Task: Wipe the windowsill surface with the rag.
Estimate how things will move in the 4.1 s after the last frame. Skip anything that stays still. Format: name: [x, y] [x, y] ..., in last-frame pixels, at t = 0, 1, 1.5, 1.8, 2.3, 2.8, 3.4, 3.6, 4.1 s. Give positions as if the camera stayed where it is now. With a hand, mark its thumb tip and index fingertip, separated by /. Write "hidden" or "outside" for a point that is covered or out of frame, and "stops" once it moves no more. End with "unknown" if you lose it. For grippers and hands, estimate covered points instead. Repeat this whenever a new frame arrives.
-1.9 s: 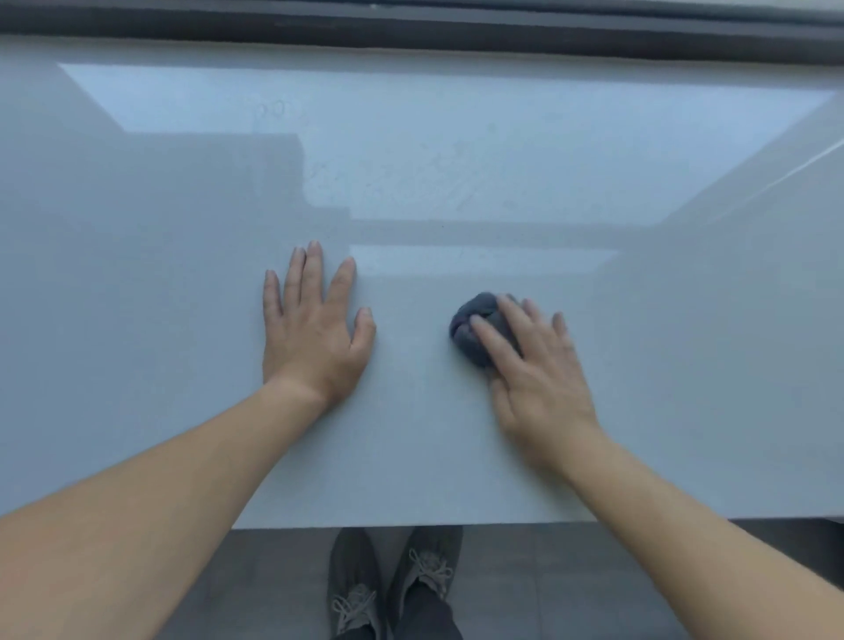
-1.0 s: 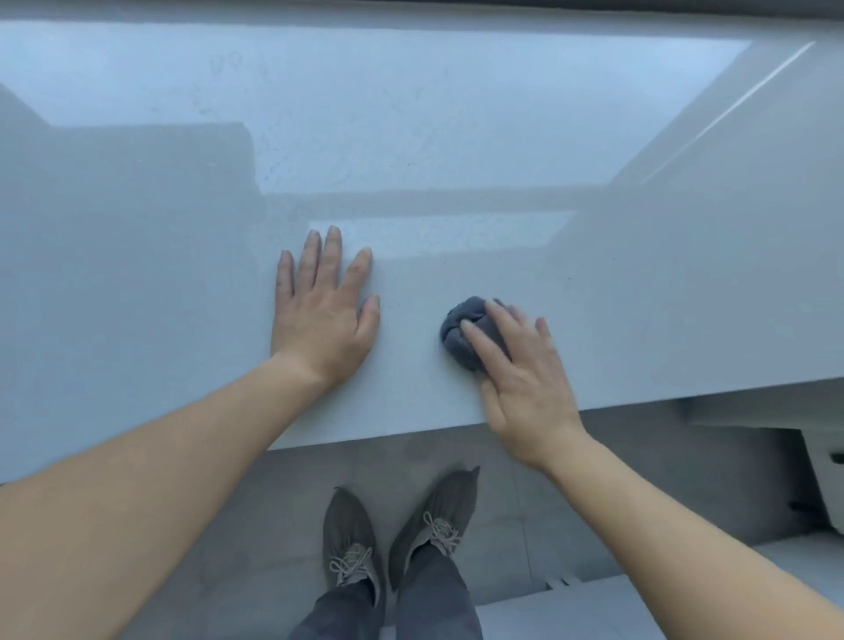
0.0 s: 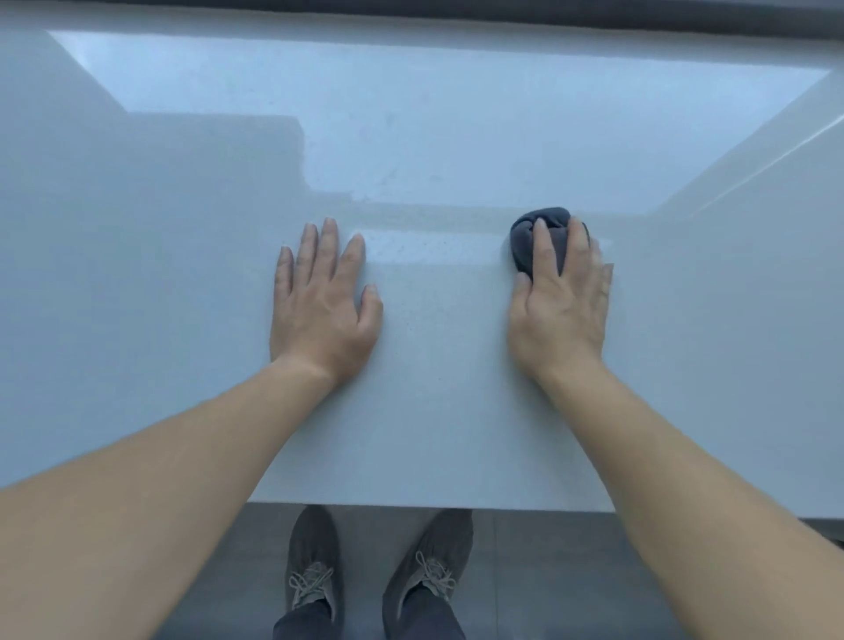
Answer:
dark gray rag: [546, 244] [461, 182] [452, 130] [510, 49] [419, 45] [571, 37] [515, 107] [593, 64] [580, 128]
left hand: [366, 286]/[350, 234] [380, 221]/[367, 178] [381, 144]/[359, 103] [381, 144]/[359, 100] [385, 144]/[362, 105] [381, 142]/[357, 101] [377, 142]/[354, 101] [379, 140]/[356, 98] [387, 141]/[367, 104]
right hand: [529, 275]/[545, 223] [463, 218]/[455, 164] [459, 167]/[446, 120] [490, 78]/[507, 31] [420, 74]/[418, 26] [556, 67]/[570, 25] [527, 139]/[513, 98] [580, 95]/[596, 48] [576, 166]/[582, 111]

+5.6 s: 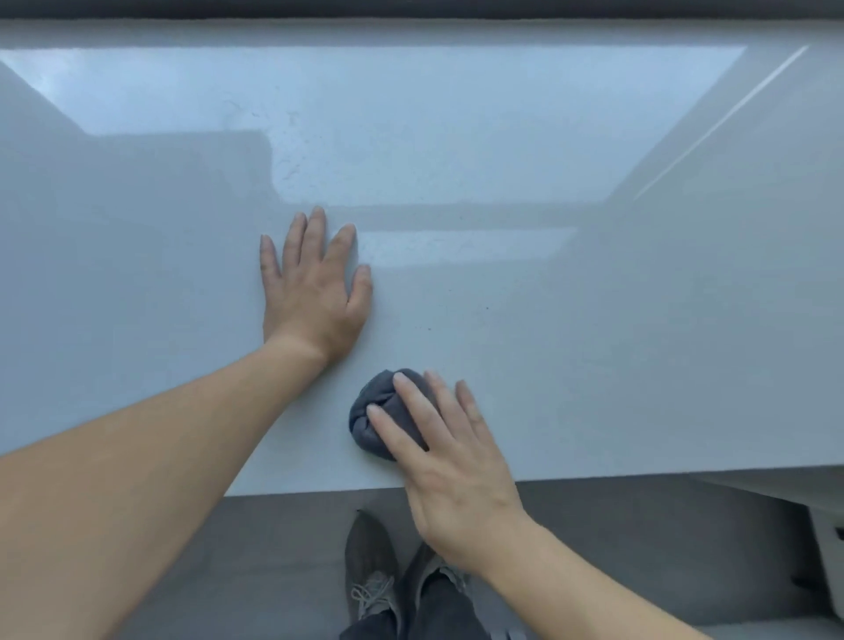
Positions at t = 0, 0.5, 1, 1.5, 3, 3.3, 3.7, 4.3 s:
dark gray rag: [393, 414] [495, 380] [586, 304] [601, 169] [515, 28] [480, 38] [568, 50] [625, 68]
left hand: [360, 265]/[343, 225] [361, 279]/[386, 232] [431, 226]/[418, 181] [446, 215]/[423, 174] [451, 117]/[429, 81] [450, 123]/[429, 88] [452, 119]/[429, 82] [503, 157]/[478, 120]
right hand: [414, 468]/[378, 407] [515, 427]/[491, 366] [593, 345]/[585, 289] [596, 206]/[602, 153] [506, 61]/[511, 12] [490, 67]/[476, 24] [565, 78]/[566, 35] [628, 97]/[622, 55]

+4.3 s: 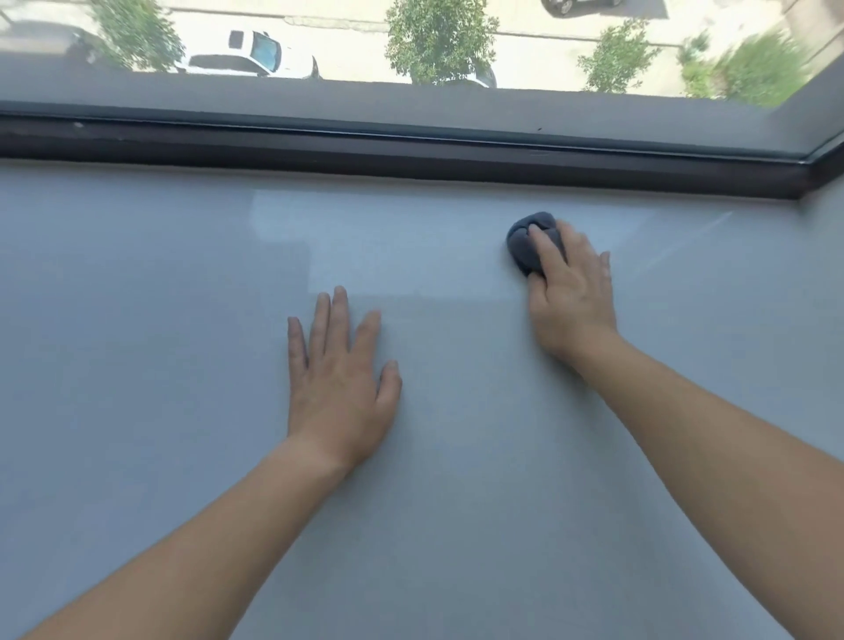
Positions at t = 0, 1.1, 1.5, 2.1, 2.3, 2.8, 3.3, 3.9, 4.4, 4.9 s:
dark gray rag: [538, 245] [527, 348] [542, 374] [474, 513] [563, 444] [523, 532] [495, 639] outside [647, 560] [647, 414]
left hand: [388, 358]/[370, 305] [417, 413]/[390, 351] [416, 412]/[391, 352] [394, 529]/[377, 453] [393, 528]/[376, 453] [393, 529]/[378, 454] [402, 547]/[396, 480] [480, 567]/[470, 497] [511, 520]/[484, 452] [516, 520]/[487, 452]
right hand: [541, 276]/[536, 231] [529, 390]/[521, 334] [533, 413]/[537, 357] [493, 562]/[466, 503] [554, 483]/[559, 424] [526, 586]/[518, 516] outside/[487, 625] outside [669, 612]/[646, 544] [644, 455]/[647, 395]

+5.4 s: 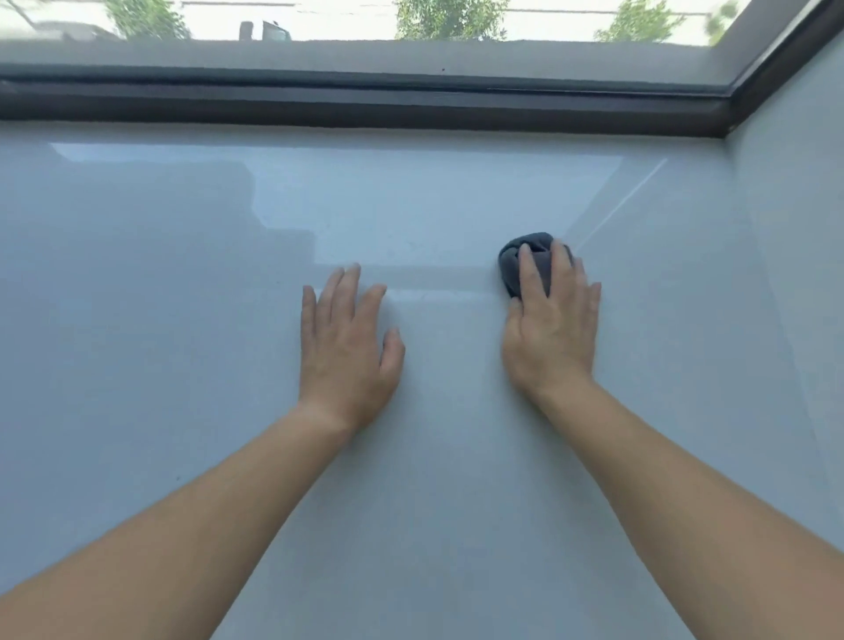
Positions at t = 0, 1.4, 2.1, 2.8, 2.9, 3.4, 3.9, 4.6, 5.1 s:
dark gray rag: [533, 267] [567, 147] [547, 196] [536, 280] [519, 319] [551, 349] [595, 372] [525, 530] [524, 589]
left hand: [388, 329]/[376, 288] [400, 273]/[378, 227] [399, 271]/[378, 228] [431, 325]/[417, 291] [454, 366]/[438, 324] [463, 399]/[436, 342] [466, 396]/[437, 340] [457, 398]/[436, 343] [479, 502]/[475, 444]
right hand: [521, 304]/[529, 249] [565, 174]/[571, 132] [556, 224]/[547, 184] [541, 320]/[532, 267] [534, 360]/[509, 310] [572, 390]/[549, 334] [608, 416]/[594, 356] [547, 592]/[514, 517] outside/[510, 577]

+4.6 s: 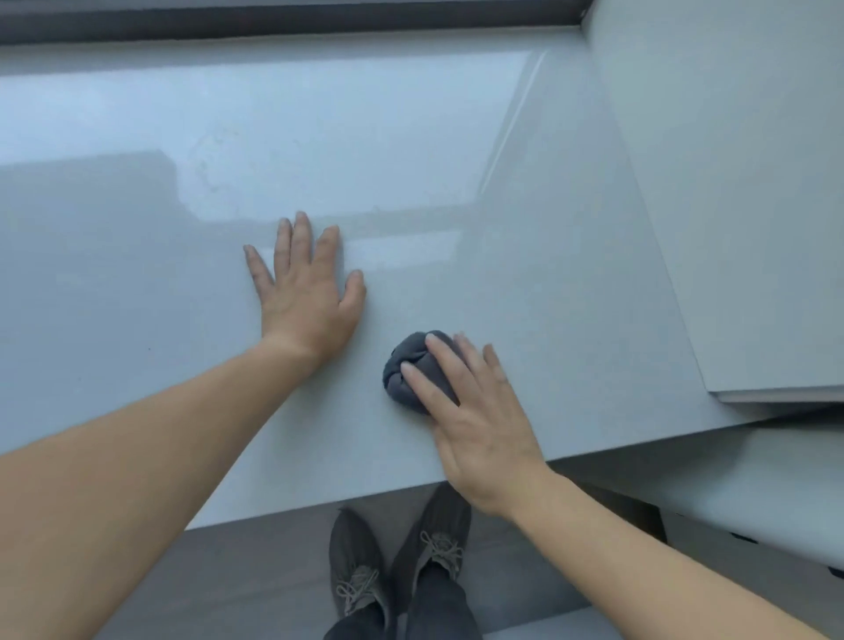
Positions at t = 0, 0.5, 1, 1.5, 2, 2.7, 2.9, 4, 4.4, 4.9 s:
dark gray rag: [423, 372] [427, 420] [554, 370] [596, 281] [542, 192] [526, 112] [485, 109] [563, 36] [585, 110] [507, 78]
left hand: [352, 271]/[327, 227] [376, 352]/[372, 308] [417, 323]/[412, 282] [434, 287]/[420, 241] [437, 286]/[422, 242] [417, 147]/[402, 110] [413, 134]/[394, 96] stops
right hand: [448, 420]/[412, 362] [449, 472]/[412, 411] [566, 410]/[556, 354] [590, 317]/[600, 266] [535, 231]/[540, 174] [525, 144]/[527, 96] [488, 141]/[485, 91] [560, 67]/[574, 22] [567, 138]/[596, 100] [492, 111]/[508, 68]

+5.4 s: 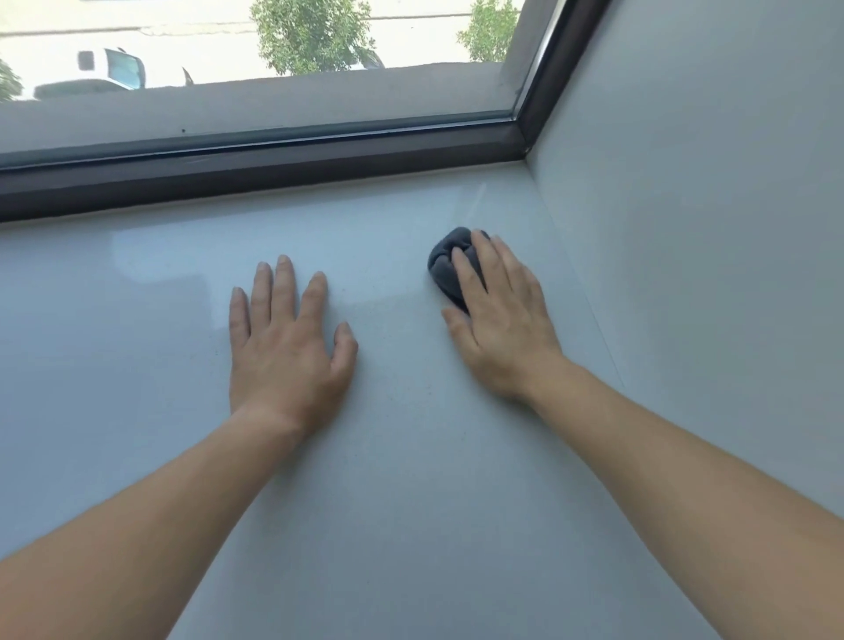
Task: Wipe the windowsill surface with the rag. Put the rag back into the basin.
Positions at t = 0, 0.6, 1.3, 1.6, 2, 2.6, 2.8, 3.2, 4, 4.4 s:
dark gray rag: [460, 265] [548, 333] [523, 349] [594, 417] [556, 369] [600, 500] [626, 501] [666, 606] outside outside
left hand: [339, 324]/[312, 272] [352, 346]/[344, 296] [442, 498]/[415, 428] [443, 497]/[414, 427] [441, 496]/[414, 426] [441, 518]/[423, 443] [459, 629]/[443, 539] outside outside outside
right hand: [451, 304]/[463, 252] [518, 363]/[552, 313] [515, 388]/[531, 332] [560, 458]/[599, 406] [522, 407]/[548, 351] [582, 550]/[602, 478] [602, 548]/[630, 475] outside/[667, 581] outside outside

